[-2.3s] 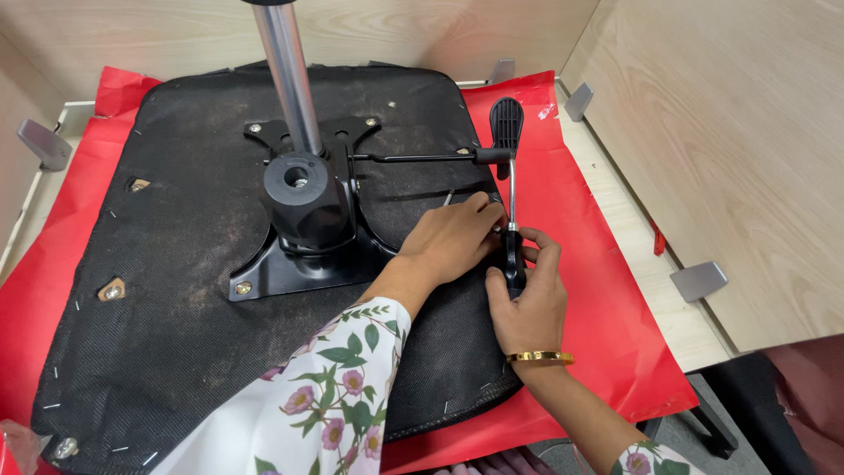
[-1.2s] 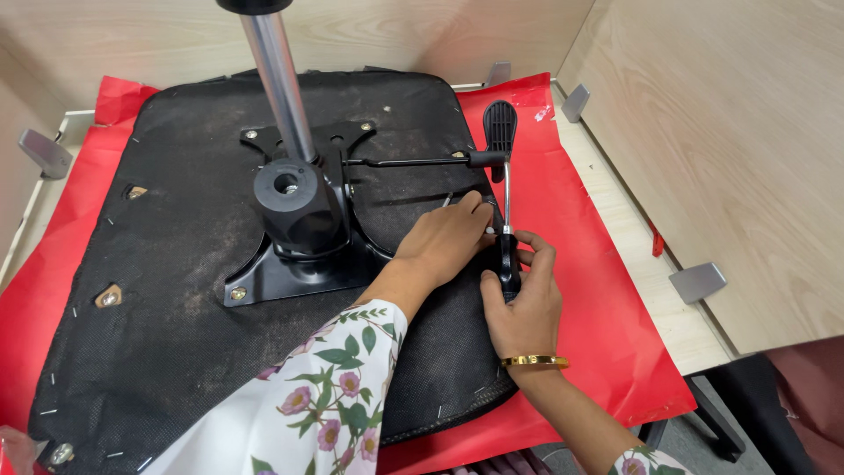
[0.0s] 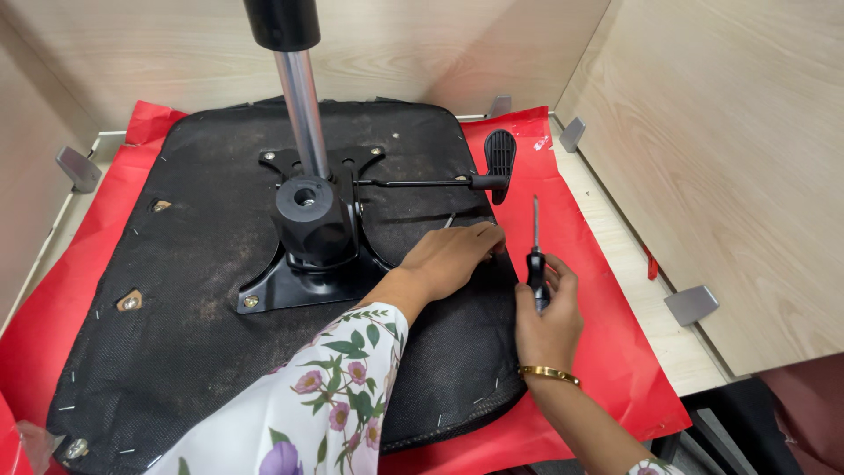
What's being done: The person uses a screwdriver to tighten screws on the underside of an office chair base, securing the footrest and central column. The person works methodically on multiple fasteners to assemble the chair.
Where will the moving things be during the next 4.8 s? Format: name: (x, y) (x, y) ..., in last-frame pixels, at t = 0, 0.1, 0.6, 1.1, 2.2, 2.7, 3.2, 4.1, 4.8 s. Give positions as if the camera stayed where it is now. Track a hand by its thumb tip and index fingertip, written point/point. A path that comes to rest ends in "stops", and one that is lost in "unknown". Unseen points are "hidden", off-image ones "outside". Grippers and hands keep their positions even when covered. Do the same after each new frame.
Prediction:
slim black-handled screwdriver: (535, 261) (557, 275) (545, 301) (537, 328) stops
left hand: (483, 255)/(490, 247) (475, 256)/(493, 246) (527, 320)/(478, 252) (526, 324)/(477, 255) (525, 323)/(475, 254) (527, 323)/(475, 254) (528, 321)/(475, 252) (526, 320)/(474, 253) (513, 305)/(470, 229)
right hand: (521, 284)/(550, 259) (540, 291)/(570, 272) (536, 288)/(540, 262) (493, 257)/(496, 252) (488, 259)/(493, 251) (488, 261)/(506, 255) (491, 244)/(509, 256) (501, 260)/(498, 238) (496, 253)/(505, 246)

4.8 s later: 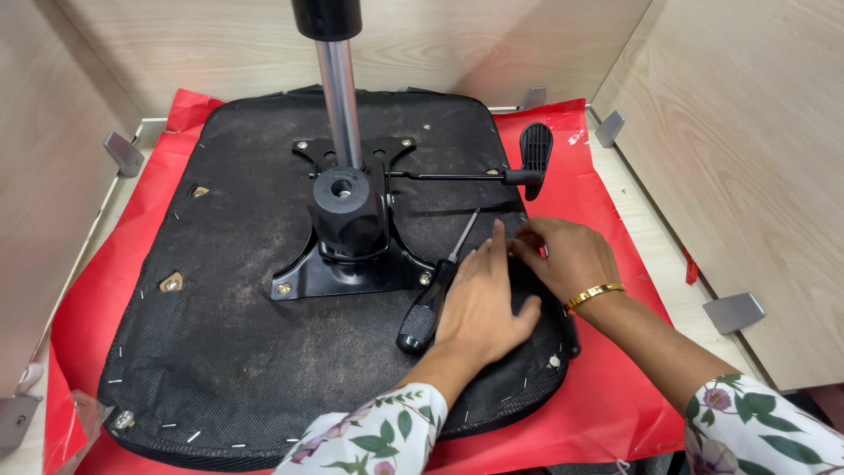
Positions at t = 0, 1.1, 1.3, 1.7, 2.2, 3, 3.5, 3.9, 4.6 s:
left hand: (534, 301)/(491, 222) (506, 279)/(480, 190) (508, 278)/(482, 191) (502, 279)/(486, 199) (502, 282)/(488, 204) (502, 280)/(482, 205) (500, 280)/(482, 204) (503, 281)/(484, 203) (501, 281)/(489, 203)
right hand: (517, 247)/(526, 241) (509, 249)/(523, 247) (514, 252)/(511, 243) (512, 256)/(501, 239) (519, 248)/(531, 249) (514, 252)/(510, 234) (516, 251)/(515, 251) (516, 254)/(517, 238) (512, 254)/(514, 247)

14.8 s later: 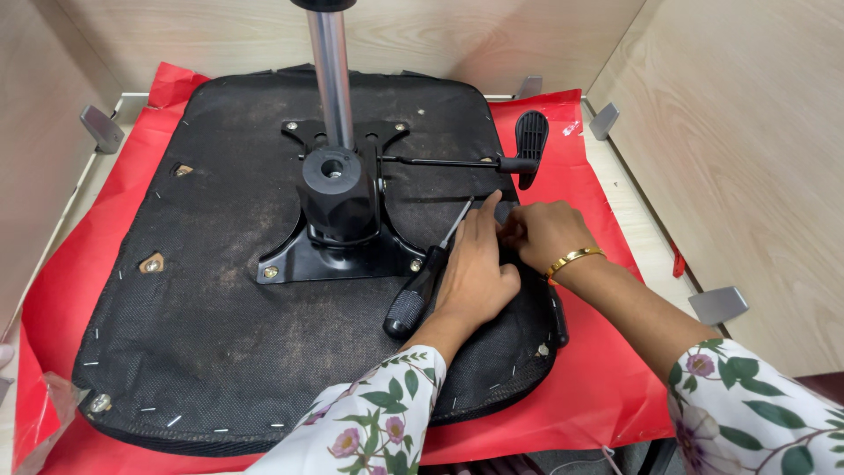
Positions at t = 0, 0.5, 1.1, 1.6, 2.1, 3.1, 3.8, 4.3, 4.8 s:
thick black screwdriver with textured grip: (435, 259) (435, 259) (435, 259) (435, 259) (424, 262) (563, 278) (608, 266) (582, 283) (566, 300)
left hand: (502, 269)/(492, 192) (503, 268)/(490, 194) (497, 273)/(491, 200) (502, 286)/(505, 231) (421, 285)/(417, 246) (514, 254)/(505, 241) (502, 247)/(501, 207) (500, 244)/(503, 206) (493, 243)/(505, 206)
right hand: (513, 240)/(513, 235) (502, 233)/(523, 240) (510, 243)/(507, 239) (506, 235)/(501, 227) (465, 336)/(461, 280) (558, 314)/(572, 255) (598, 297)/(615, 252) (587, 324)/(595, 277) (574, 336)/(577, 288)

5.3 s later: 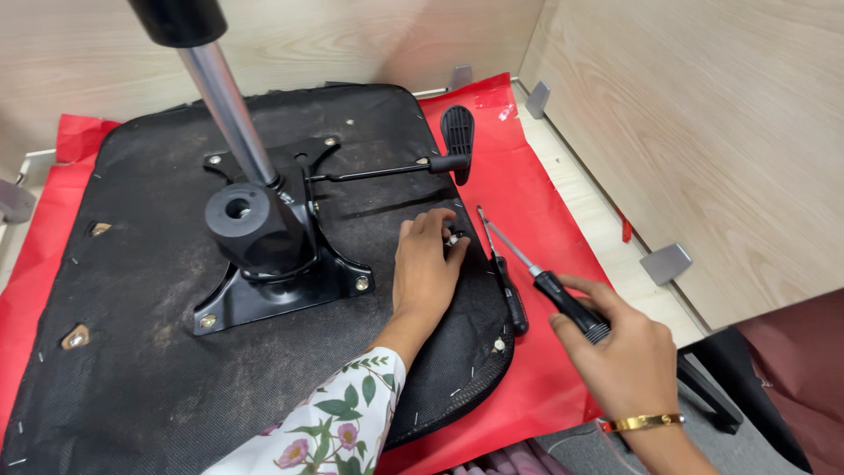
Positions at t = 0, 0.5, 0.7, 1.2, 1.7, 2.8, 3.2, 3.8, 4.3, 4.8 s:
slim black-handled screwdriver: (500, 269) (500, 269) (500, 269) (500, 269) (500, 269) (500, 269) (529, 226) (583, 153) (534, 138) (509, 129)
thick black screwdriver with textured grip: (547, 282) (539, 267) (532, 268) stops
small silver screw: (452, 239) (453, 232) (452, 233) (460, 232) (468, 231) stops
left hand: (462, 242)/(452, 218) (462, 241)/(459, 216) (460, 241)/(460, 216) (468, 230)/(465, 219) (414, 160)/(407, 145) (422, 168)/(424, 162) (428, 172)/(416, 152) (425, 173)/(425, 164) (423, 161)/(425, 160) (422, 159)/(434, 155)
right hand: (554, 319)/(565, 281) (544, 301)/(551, 259) (537, 306)/(538, 267) (515, 308)/(509, 279) (500, 316)/(495, 283) (510, 320)/(497, 286) (513, 311)/(502, 283) (536, 274)/(539, 233) (496, 250)/(498, 212) (483, 235)/(490, 201)

